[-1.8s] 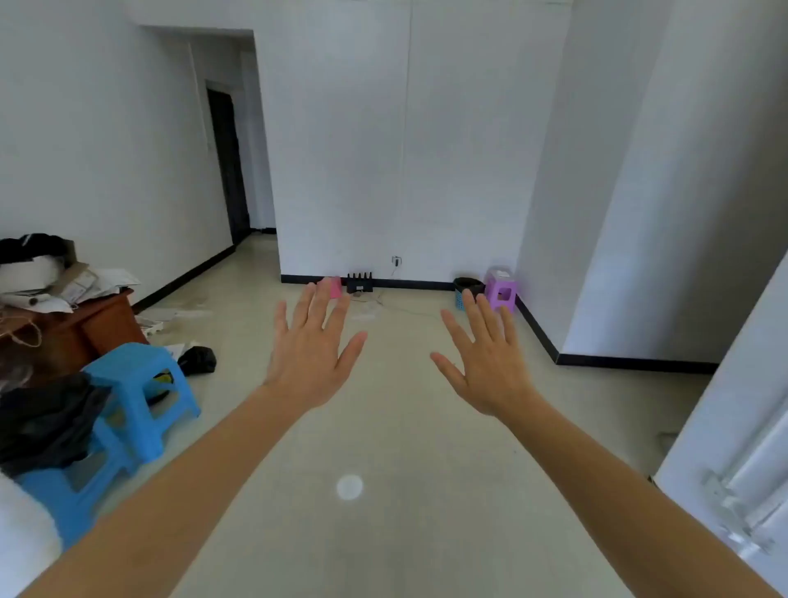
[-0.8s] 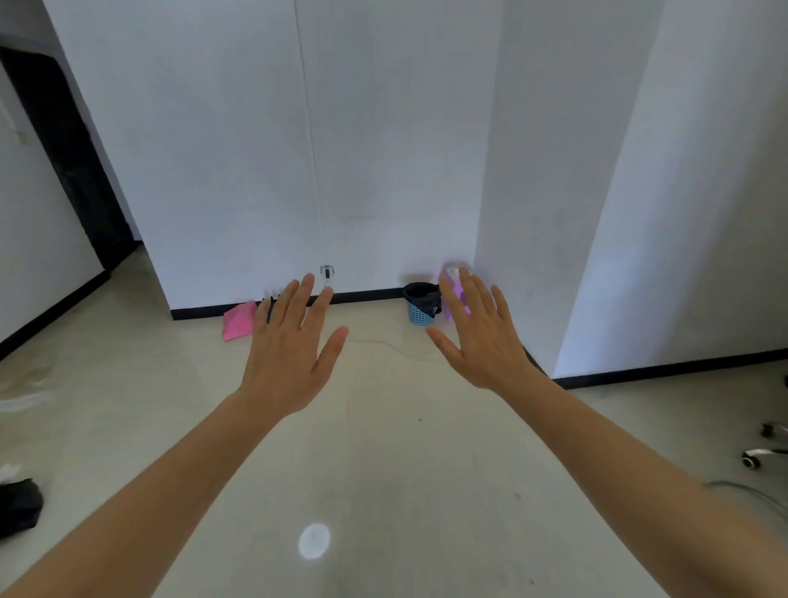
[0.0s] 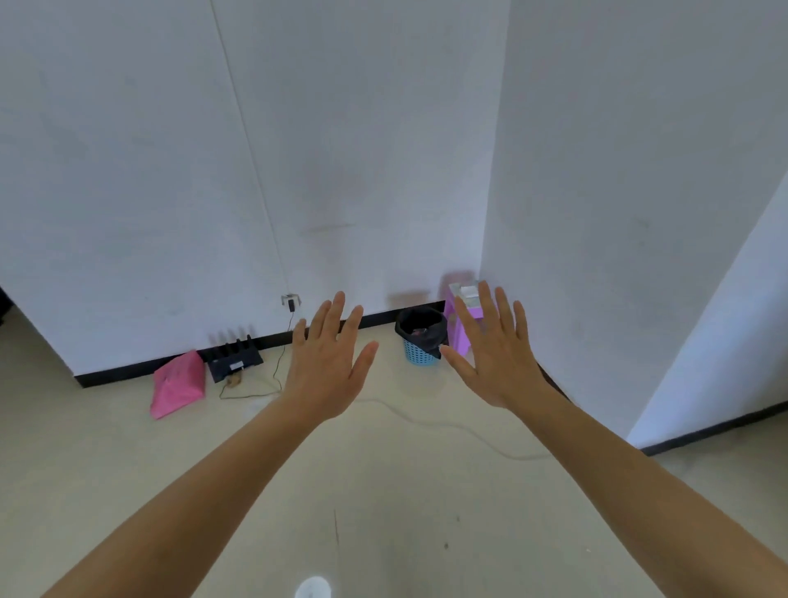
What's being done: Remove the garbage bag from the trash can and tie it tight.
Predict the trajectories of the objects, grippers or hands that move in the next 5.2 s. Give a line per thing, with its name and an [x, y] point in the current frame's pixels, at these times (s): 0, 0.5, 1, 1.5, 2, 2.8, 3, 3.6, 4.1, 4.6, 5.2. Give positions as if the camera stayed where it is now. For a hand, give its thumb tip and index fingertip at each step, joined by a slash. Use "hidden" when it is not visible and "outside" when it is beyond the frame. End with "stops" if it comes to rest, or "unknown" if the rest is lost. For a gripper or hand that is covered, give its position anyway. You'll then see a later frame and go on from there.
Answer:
black plastic garbage bag: [421, 329] [421, 329] [421, 329] [421, 329] [421, 329] [421, 329] [421, 327] [415, 320] [416, 317] [421, 321] [419, 313]
left hand: [372, 342]/[356, 309] [350, 235]/[341, 223] [383, 210]/[382, 203] [403, 212]/[402, 208] [393, 230]/[394, 230] [393, 324]/[394, 331] [400, 320]/[403, 327] [418, 304]/[419, 307] [414, 297]/[417, 293] [408, 302]/[408, 307] [404, 317]/[407, 311]
right hand: [447, 346]/[463, 298] [399, 249]/[410, 225] [415, 225]/[427, 216] [429, 228]/[443, 229] [423, 246]/[436, 247] [442, 335]/[443, 347] [445, 339]/[437, 344] [432, 331]/[433, 331] [441, 312]/[441, 312] [440, 323]/[444, 326] [440, 301]/[437, 306]

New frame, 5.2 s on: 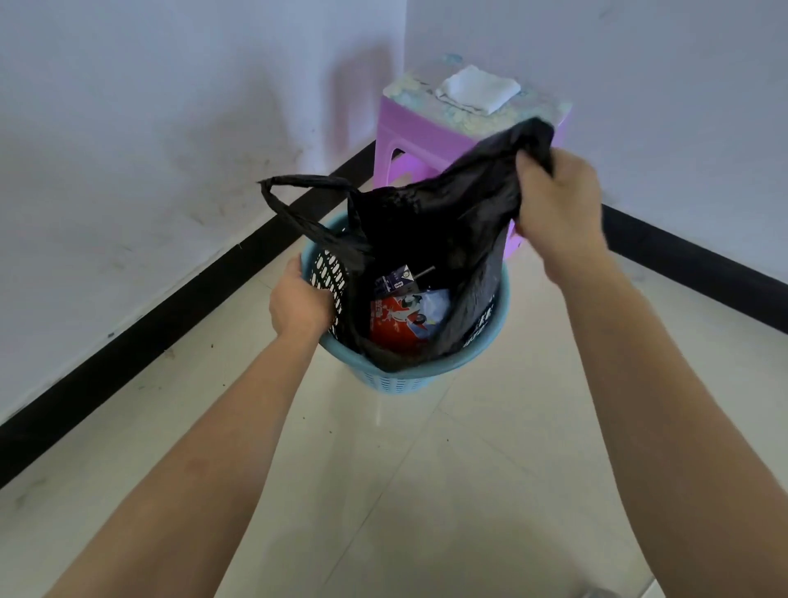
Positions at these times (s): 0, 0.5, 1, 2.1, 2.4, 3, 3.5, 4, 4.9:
black plastic garbage bag: [421, 261] [399, 259] [402, 280] [396, 296] [402, 296] [391, 303] [403, 304] [406, 315] [412, 320]
left hand: [317, 289]/[310, 257] [253, 210]/[308, 198] [383, 231]/[383, 237] [358, 232]/[340, 236] [324, 188]/[335, 217] [335, 210]/[353, 228] [346, 229]/[364, 241] [386, 292]/[395, 276] [385, 248]/[409, 263]
right hand: [519, 153]/[520, 185] [437, 248]/[478, 203] [428, 248]/[445, 236] [404, 282]/[407, 289] [449, 231]/[440, 259] [397, 275]/[414, 306] [461, 223]/[451, 257] [412, 265]/[418, 300] [449, 228]/[440, 228]

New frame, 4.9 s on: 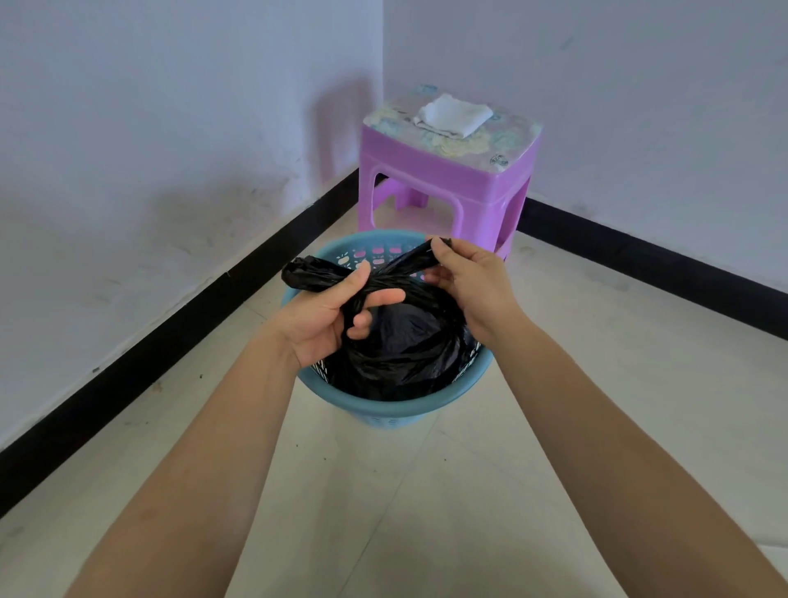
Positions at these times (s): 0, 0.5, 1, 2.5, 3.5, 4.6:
black plastic garbage bag: [399, 335] [388, 339] [391, 340] [411, 327] [403, 353] [397, 339]
left hand: [369, 266]/[394, 280] [362, 277]/[359, 257] [368, 287]/[380, 284] [275, 264]/[285, 281] [385, 355]/[355, 304] [344, 273]/[359, 279]
right hand: [430, 244]/[422, 245] [404, 304]/[398, 307] [408, 306]/[401, 285] [548, 269]/[533, 267] [429, 323]/[441, 320] [406, 278]/[414, 290]

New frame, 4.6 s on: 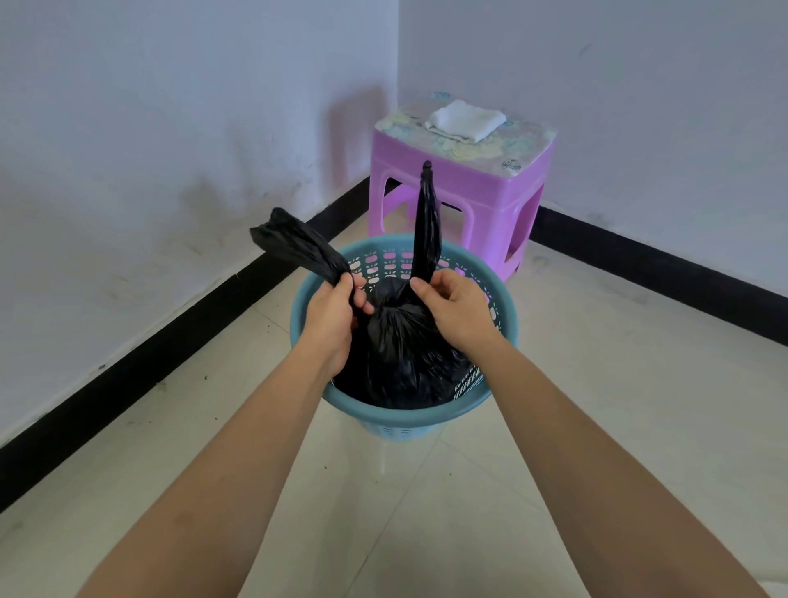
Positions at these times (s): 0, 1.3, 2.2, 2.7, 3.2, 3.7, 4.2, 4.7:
black plastic garbage bag: [401, 344] [394, 351] [404, 354] [389, 353] [394, 347] [392, 358] [384, 362] [385, 364]
left hand: [349, 275]/[365, 281] [388, 295]/[386, 303] [373, 284]/[390, 287] [382, 305]/[348, 303] [371, 319]/[339, 305] [361, 305]/[337, 302] [364, 304]/[371, 299] [368, 312]/[369, 307]
right hand: [412, 281]/[420, 294] [388, 316]/[389, 314] [458, 251]/[461, 261] [441, 267]/[447, 277] [427, 274]/[410, 248] [401, 311]/[397, 298] [381, 319]/[377, 313] [383, 318]/[380, 314]

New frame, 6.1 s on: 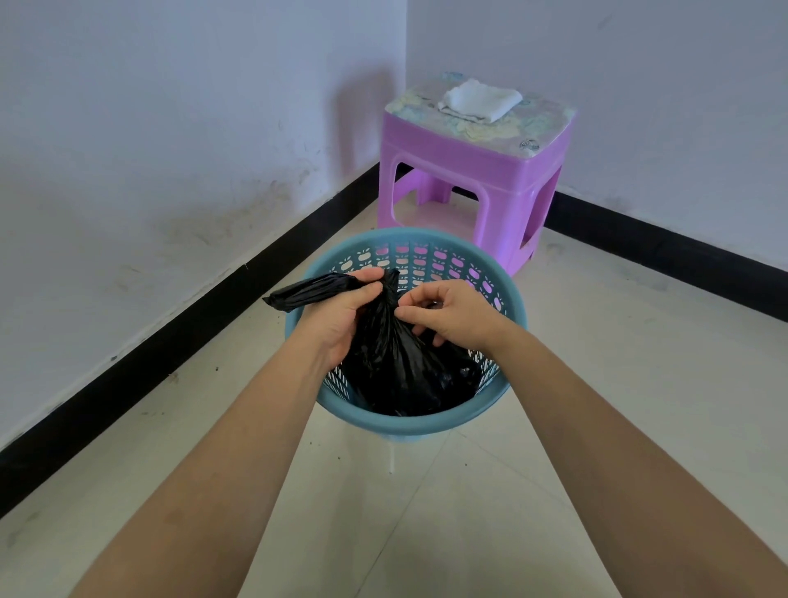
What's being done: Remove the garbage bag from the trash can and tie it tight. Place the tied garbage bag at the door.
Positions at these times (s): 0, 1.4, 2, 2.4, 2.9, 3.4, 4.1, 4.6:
black plastic garbage bag: [404, 354] [404, 353] [405, 355] [407, 355] [419, 156] hidden hidden hidden
left hand: [381, 285]/[386, 270] [354, 268]/[370, 281] [367, 285]/[361, 293] [373, 336]/[383, 336] [341, 94]/[373, 86] unknown
right hand: [398, 311]/[399, 309] [438, 289]/[439, 286] [432, 284]/[432, 283] [434, 282]/[432, 277] [486, 75]/[425, 47] unknown

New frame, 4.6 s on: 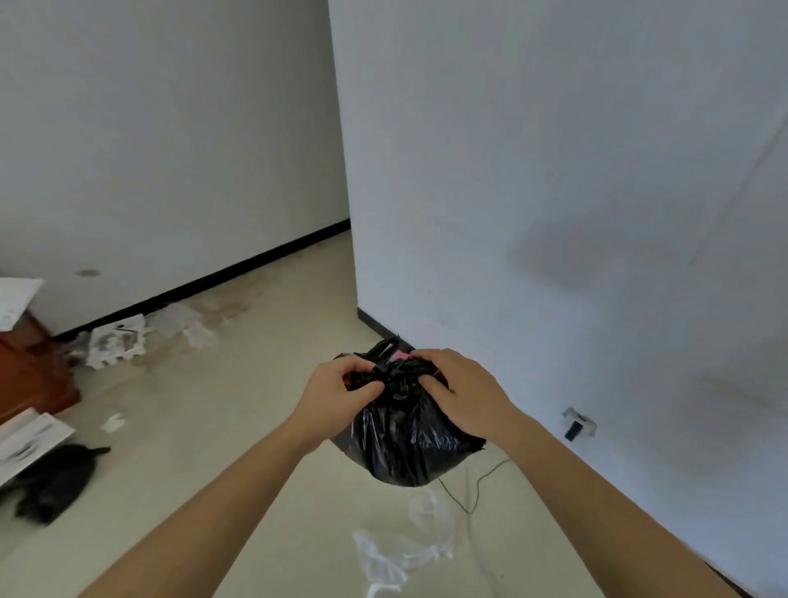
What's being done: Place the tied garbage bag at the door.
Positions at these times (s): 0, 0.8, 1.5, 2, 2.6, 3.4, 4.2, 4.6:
black plastic garbage bag: [405, 422] [274, 249] [240, 180] [281, 154] [299, 130] [356, 146] [353, 211] [351, 204]
left hand: [382, 387]/[384, 377] [256, 231]/[257, 225] [229, 164]/[230, 159] [273, 144]/[275, 139] [293, 121]/[294, 116] [350, 143]/[352, 142] [349, 209]/[351, 207] [345, 202]/[345, 204]
right hand: [424, 372]/[411, 350] [280, 226]/[273, 216] [242, 169]/[243, 163] [284, 147]/[284, 142] [302, 125]/[304, 121] [359, 144]/[360, 144] [358, 208]/[358, 209] [357, 204]/[356, 206]

